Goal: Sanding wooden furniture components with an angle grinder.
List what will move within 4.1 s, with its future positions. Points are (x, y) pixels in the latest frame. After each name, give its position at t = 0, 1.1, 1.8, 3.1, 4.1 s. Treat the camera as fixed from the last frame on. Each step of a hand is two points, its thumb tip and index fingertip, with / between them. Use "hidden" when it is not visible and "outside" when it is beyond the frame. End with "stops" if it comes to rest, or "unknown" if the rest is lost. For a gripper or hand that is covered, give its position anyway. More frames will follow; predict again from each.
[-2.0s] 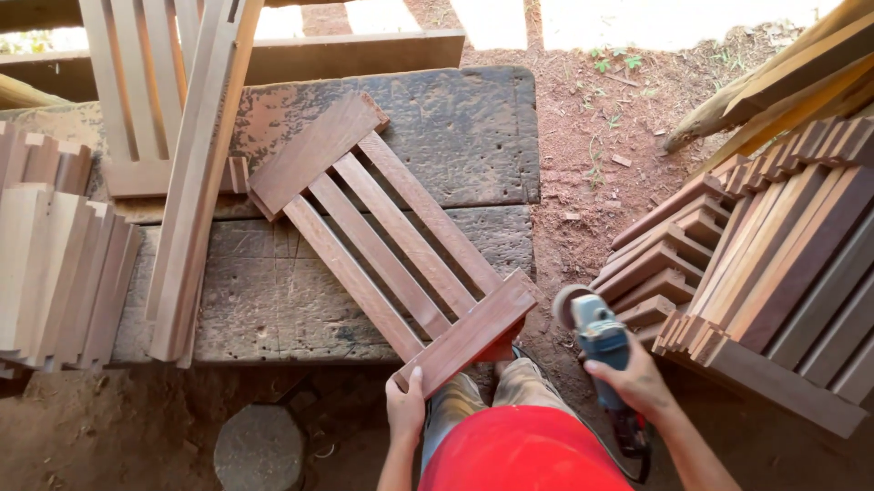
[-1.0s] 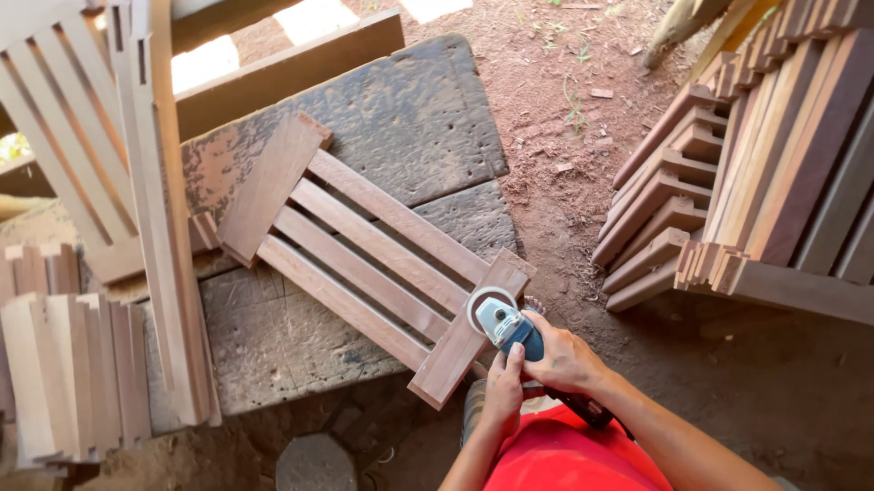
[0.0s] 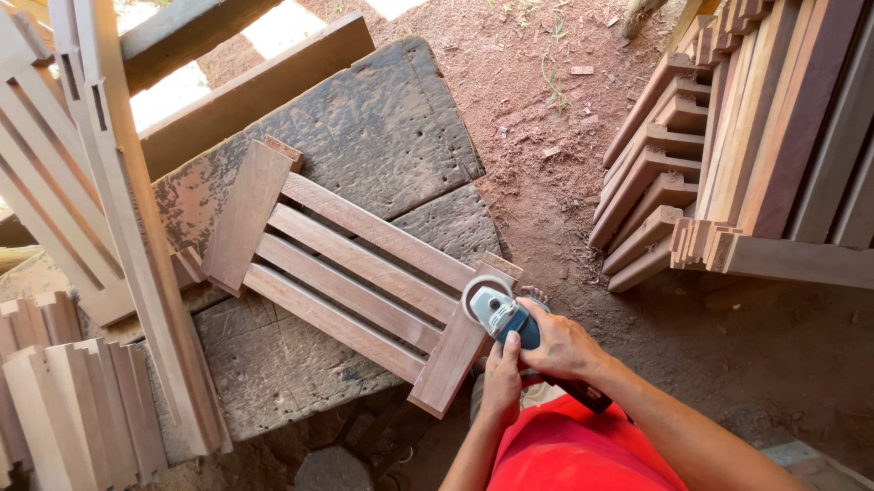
blue angle grinder: (515, 325) (527, 310) (506, 344) (482, 396) (540, 286)
left hand: (510, 336)/(526, 333) (524, 307)/(548, 327) (500, 355)/(524, 362) (483, 408)/(496, 387) (536, 292)/(565, 312)
right hand: (521, 349)/(520, 301) (526, 326)/(530, 283) (502, 359)/(497, 313) (487, 417)/(464, 372) (538, 301)/(536, 256)

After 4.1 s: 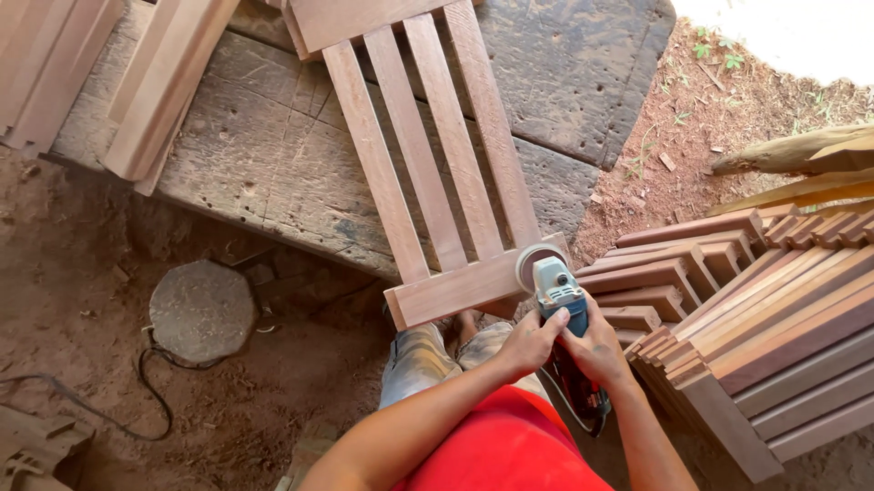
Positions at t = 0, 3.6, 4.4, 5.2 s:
slatted wooden chair back: (430, 143) (412, 112) (490, 126) (490, 126)
blue angle grinder: (564, 308) (629, 305) (576, 327) (541, 330)
left hand: (568, 311)/(569, 342) (346, 256)/(357, 255) (499, 336)/(489, 349) (536, 326)/(538, 346)
right hand: (552, 318)/(571, 283) (612, 322)/(618, 306) (556, 338)/(571, 320) (531, 343)/(553, 316)

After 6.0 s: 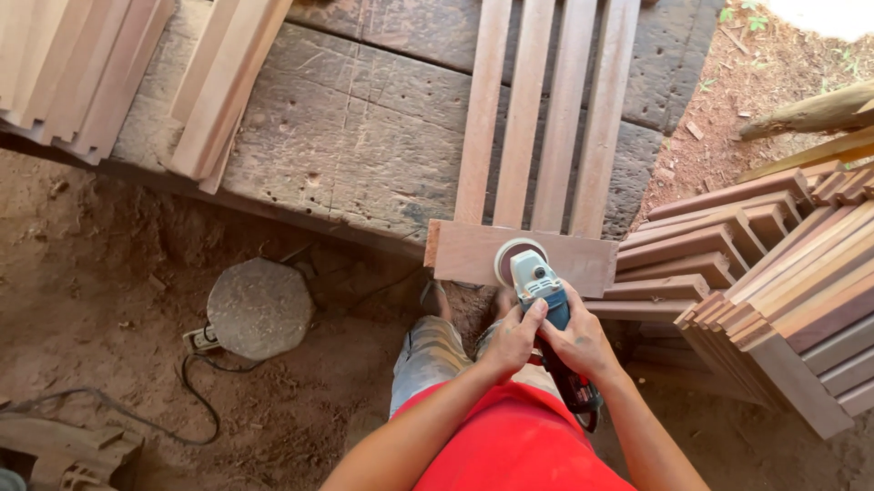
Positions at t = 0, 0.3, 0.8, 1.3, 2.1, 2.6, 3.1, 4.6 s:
blue angle grinder: (545, 300) (521, 292) (492, 287) (522, 293) (607, 303) (654, 321) (612, 316) (504, 301)
left hand: (554, 299)/(551, 321) (519, 288)/(527, 311) (488, 290)/(501, 297) (526, 294)/(533, 304) (609, 296)/(604, 328) (670, 323)/(633, 344) (621, 314)/(605, 342) (496, 301)/(505, 317)
right hand: (531, 307)/(550, 276) (506, 303)/(524, 265) (481, 307)/(496, 261) (513, 312)/(530, 268) (596, 314)/(615, 280) (639, 325)/(661, 303) (602, 322)/(621, 292) (493, 322)/(508, 273)

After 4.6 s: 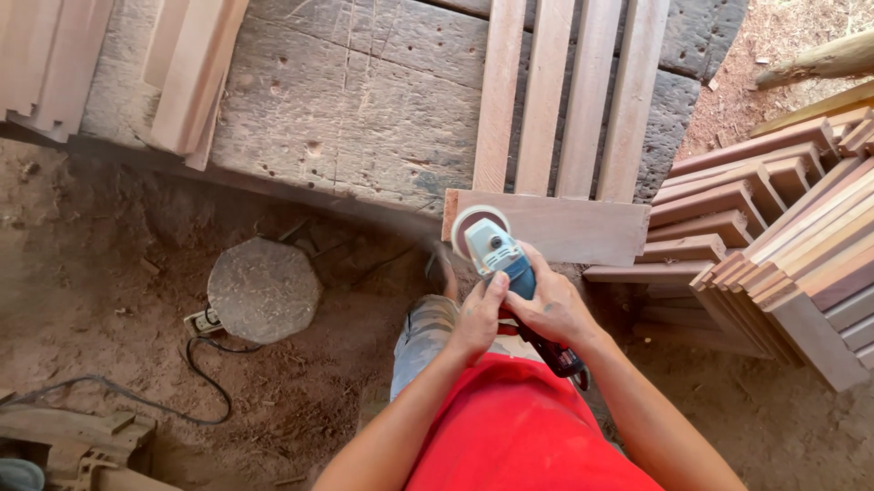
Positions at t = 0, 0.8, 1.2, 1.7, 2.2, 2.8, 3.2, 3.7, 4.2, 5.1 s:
blue angle grinder: (509, 271) (534, 255) (567, 256) (604, 262) (631, 267) (658, 285) (608, 275) (586, 259) (518, 252) (636, 270)
left hand: (501, 272)/(512, 288) (527, 244)/(529, 270) (561, 247)/(558, 272) (612, 253)/(602, 284) (644, 259)/(626, 291) (670, 284)/(640, 309) (613, 265)/(604, 298) (594, 253)/(588, 283) (511, 246)/(523, 265) (632, 269)/(622, 303)
right hand: (499, 295)/(513, 241) (523, 270)/(542, 223) (557, 272)/(575, 228) (592, 276)/(608, 235) (618, 280)/(636, 239) (646, 292)/(667, 259) (598, 290)/(614, 252) (574, 276)/(590, 233) (512, 271)/(526, 225) (625, 288)/(633, 264)

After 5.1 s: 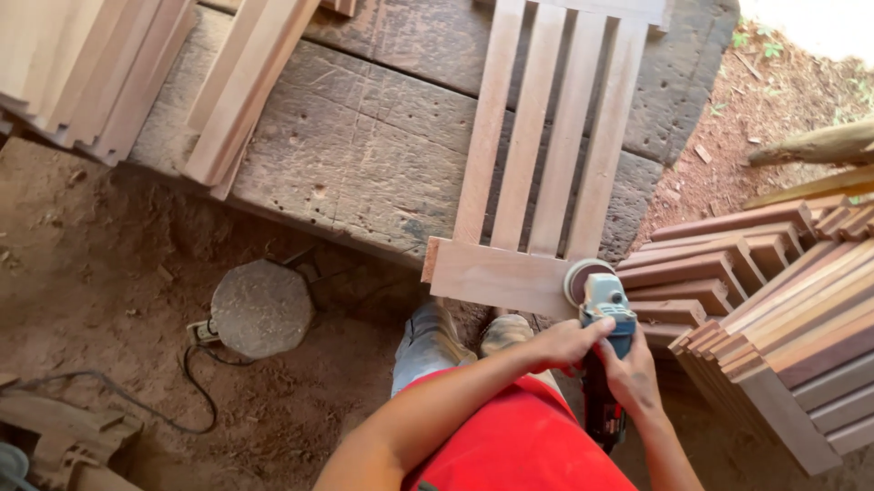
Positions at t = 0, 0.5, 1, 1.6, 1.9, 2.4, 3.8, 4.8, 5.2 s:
blue angle grinder: (610, 325) (534, 316) (493, 307) (497, 305) (523, 306) (554, 306) (538, 292) (527, 301) (566, 311)
left hand: (605, 323)/(596, 355) (536, 317)/(525, 325) (493, 302)/(500, 327) (495, 298)/(503, 325) (525, 303)/(530, 332) (556, 301)/(554, 329) (539, 287)/(539, 319) (535, 299)/(535, 325) (567, 311)/(567, 345)
right hand: (599, 341)/(609, 319) (521, 332)/(542, 289) (479, 328)/(497, 282) (483, 321)/(501, 280) (510, 320)/(526, 278) (545, 318)/(560, 276) (525, 306)/(545, 270) (518, 320)/(535, 276) (558, 327)/(576, 288)

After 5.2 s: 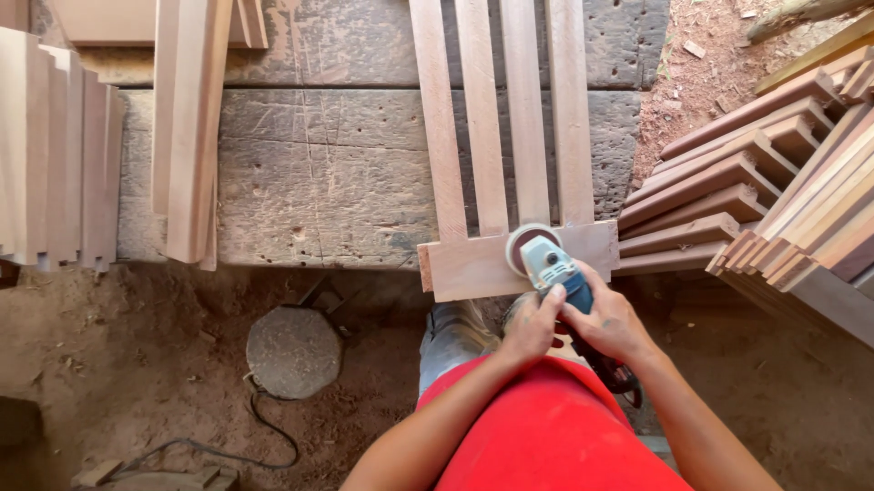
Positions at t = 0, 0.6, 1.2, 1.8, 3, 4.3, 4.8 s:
blue angle grinder: (563, 285) (630, 292) (555, 301) (502, 314) (496, 284) (508, 299) (521, 287)
left hand: (563, 286)/(574, 318) (633, 296)/(620, 328) (553, 300)/(556, 322) (497, 319)/(509, 335) (486, 287)/(502, 304) (504, 305)/(517, 316) (515, 289)/(527, 303)
right hand: (557, 305)/(568, 259) (614, 303)/(630, 280) (544, 322)/(556, 270) (500, 339)/(503, 284) (489, 307)/(491, 254) (501, 323)/(505, 270) (514, 308)/(519, 258)

